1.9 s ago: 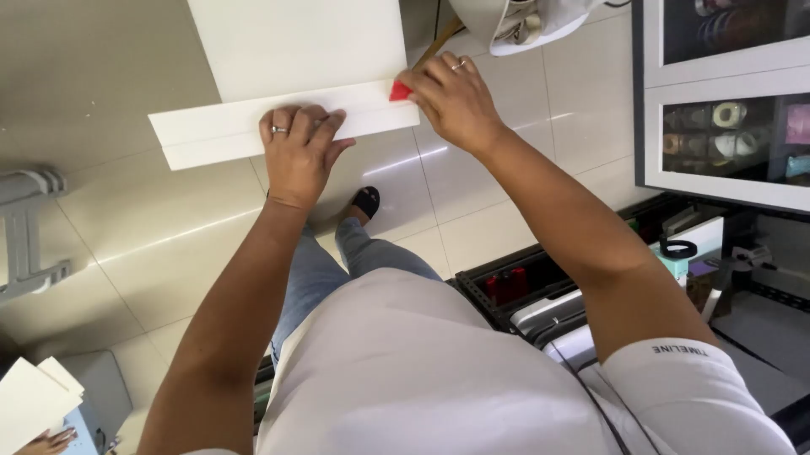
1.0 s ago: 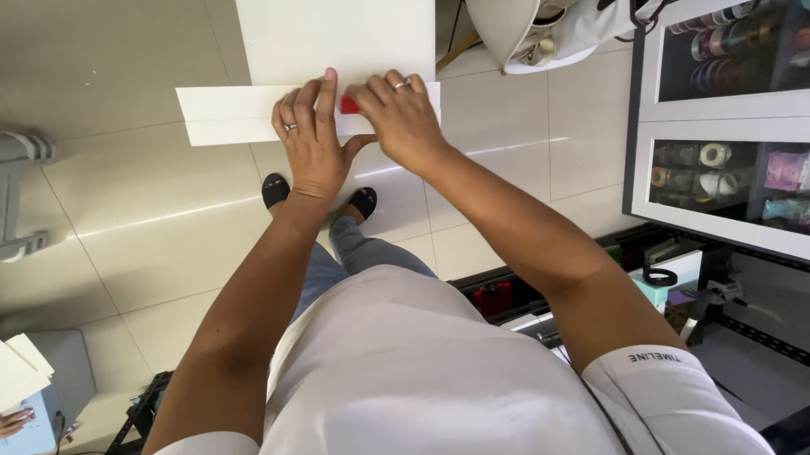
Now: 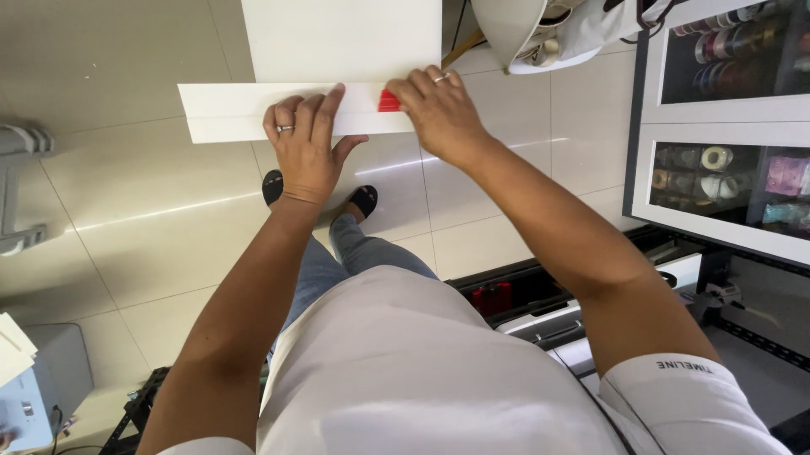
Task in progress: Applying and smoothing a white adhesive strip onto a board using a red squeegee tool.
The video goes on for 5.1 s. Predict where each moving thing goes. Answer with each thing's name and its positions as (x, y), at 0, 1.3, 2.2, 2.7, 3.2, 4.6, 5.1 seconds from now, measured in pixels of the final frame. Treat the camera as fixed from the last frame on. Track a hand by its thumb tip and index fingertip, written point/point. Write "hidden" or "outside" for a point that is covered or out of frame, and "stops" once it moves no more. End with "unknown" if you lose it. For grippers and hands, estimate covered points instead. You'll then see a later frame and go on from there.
red plastic squeegee: (392, 100) (310, 119) (359, 129) (294, 119) (337, 106) (360, 11) (360, 11)
white paper-covered board with flap: (310, 111) (371, 107) (368, 108) (379, 109) (382, 102) (557, 217) (433, 97)
left hand: (372, 134)/(336, 88) (309, 138)/(268, 99) (287, 137)/(264, 92) (296, 134)/(284, 109) (303, 140)/(280, 107) (418, 242)/(416, 198) (284, 233)/(292, 164)
right hand: (414, 106)/(391, 86) (298, 130)/(307, 96) (321, 133)/(344, 112) (302, 142)/(305, 124) (368, 132)/(367, 115) (513, 266)/(538, 234) (540, 216)/(570, 135)

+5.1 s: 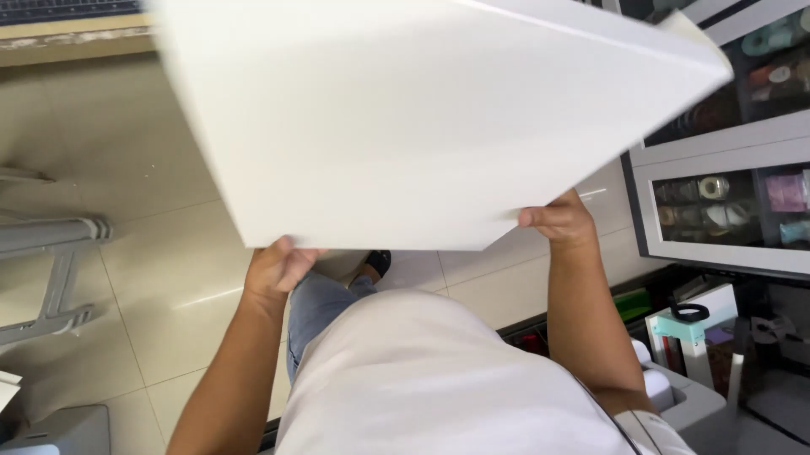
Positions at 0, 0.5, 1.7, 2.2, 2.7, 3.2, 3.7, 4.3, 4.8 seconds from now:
white paper-covered board with flap: (405, 126) (249, 191) (334, 132) (347, 112) (354, 121) (357, 125) (363, 158) (360, 169) (356, 172)
thin dark glue brush: hidden hidden outside outside outside outside outside (302, 131) (391, 133)
left hand: (291, 238)/(299, 189) (279, 240)/(315, 251) (332, 103)/(339, 119) (367, 72)/(327, 113) (376, 88)/(335, 145) (371, 111)/(333, 130) (361, 155)/(345, 157) (356, 170)/(355, 172) (351, 178)/(351, 177)
right hand: (517, 220)/(527, 149) (327, 231)/(295, 192) outside outside outside outside outside (294, 139)/(296, 148) (381, 140)/(380, 147)

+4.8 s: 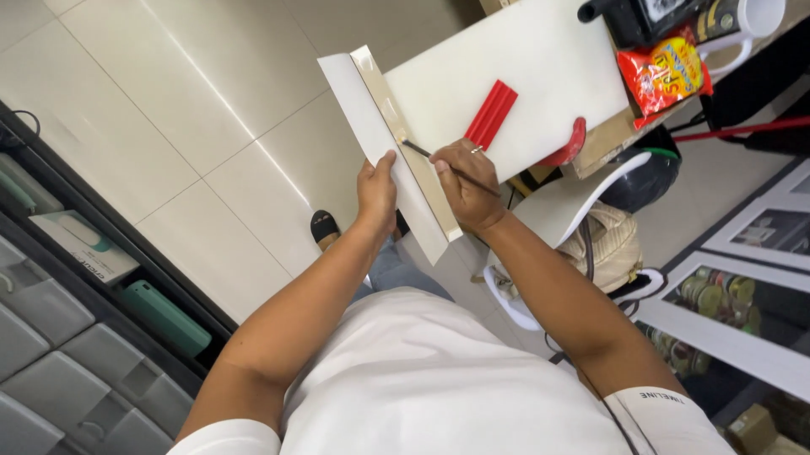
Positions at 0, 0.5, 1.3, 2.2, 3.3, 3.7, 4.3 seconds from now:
thin dark glue brush: (452, 169) (490, 251) hidden outside (498, 239) (511, 272) (489, 245)
left hand: (386, 151)/(386, 152) (387, 153)/(387, 153) (401, 155)/(398, 151) (403, 150)/(401, 148) (393, 155)/(395, 155) (395, 158)/(394, 155) (398, 165)/(399, 155)
right hand: (441, 161)/(433, 165) (475, 241)/(465, 239) outside outside (476, 228)/(467, 231) (490, 262)/(480, 262) (487, 245)/(477, 243)

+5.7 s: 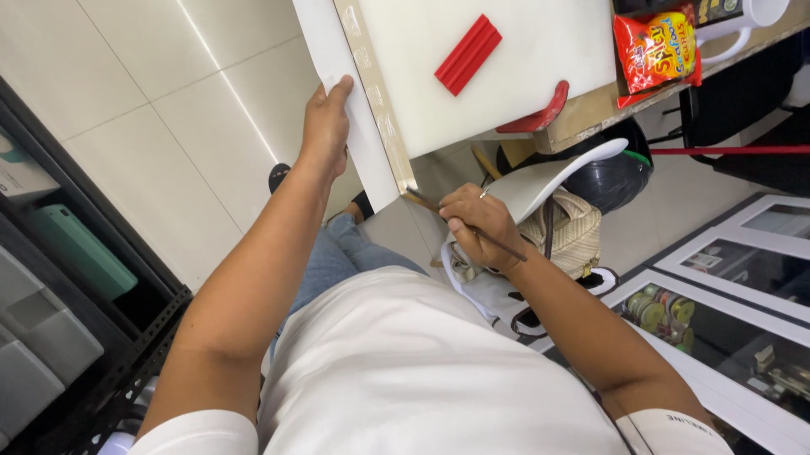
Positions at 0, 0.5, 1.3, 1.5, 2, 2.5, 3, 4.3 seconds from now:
thin dark glue brush: (466, 225) (482, 200) (452, 179) (436, 152) (418, 158) (433, 161) (413, 96) (400, 68)
left hand: (345, 79)/(354, 76) (345, 78)/(353, 74) (341, 75)/(345, 80) (339, 74)/(346, 79) (339, 75)/(350, 82) (339, 76)/(350, 82) (338, 74)/(348, 80) (334, 67)/(344, 78)
right hand: (456, 218)/(445, 218) (471, 191)/(458, 190) (431, 158)/(423, 162) (421, 140)/(413, 146) (399, 142)/(395, 148) (412, 146)/(411, 155) (396, 94)/(393, 97) (373, 52)/(375, 61)

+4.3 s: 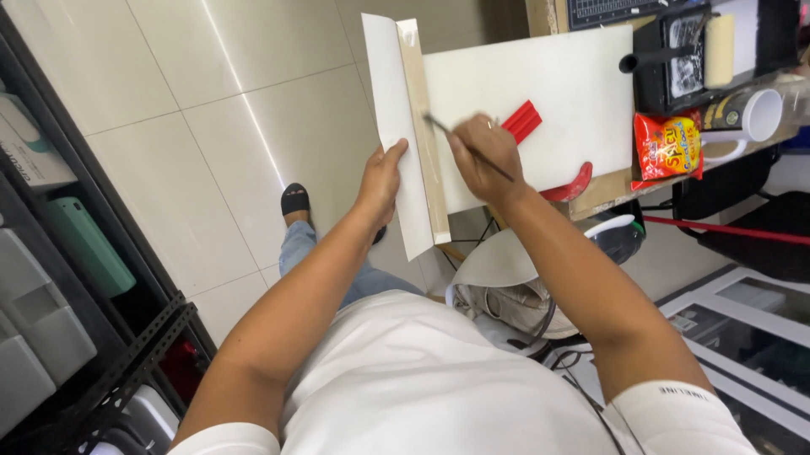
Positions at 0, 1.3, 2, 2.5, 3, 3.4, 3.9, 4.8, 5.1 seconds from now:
thin dark glue brush: (471, 148) (445, 66) outside outside outside (449, 13) (489, 98) (456, 153) (450, 79)
right hand: (451, 133)/(449, 138) (433, 50)/(429, 63) outside outside outside outside/(443, 21) (482, 75)/(470, 97) (451, 137)/(446, 144) (445, 74)/(438, 81)

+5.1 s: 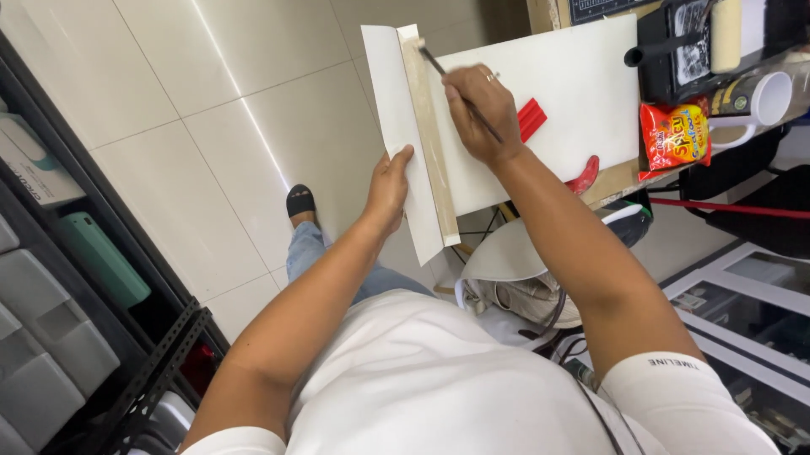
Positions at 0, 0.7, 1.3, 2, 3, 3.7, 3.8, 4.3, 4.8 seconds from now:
thin dark glue brush: (462, 95) (461, 100) (490, 189) (508, 190) (483, 200) (477, 252) (492, 288) (515, 279) (527, 299)
right hand: (457, 90)/(449, 97) (452, 91)/(444, 97) (474, 172)/(466, 176) (487, 170)/(480, 177) (470, 193)/(460, 191) (469, 254)/(465, 247) (485, 286)/(478, 282) (498, 273)/(488, 268) (513, 293)/(501, 288)

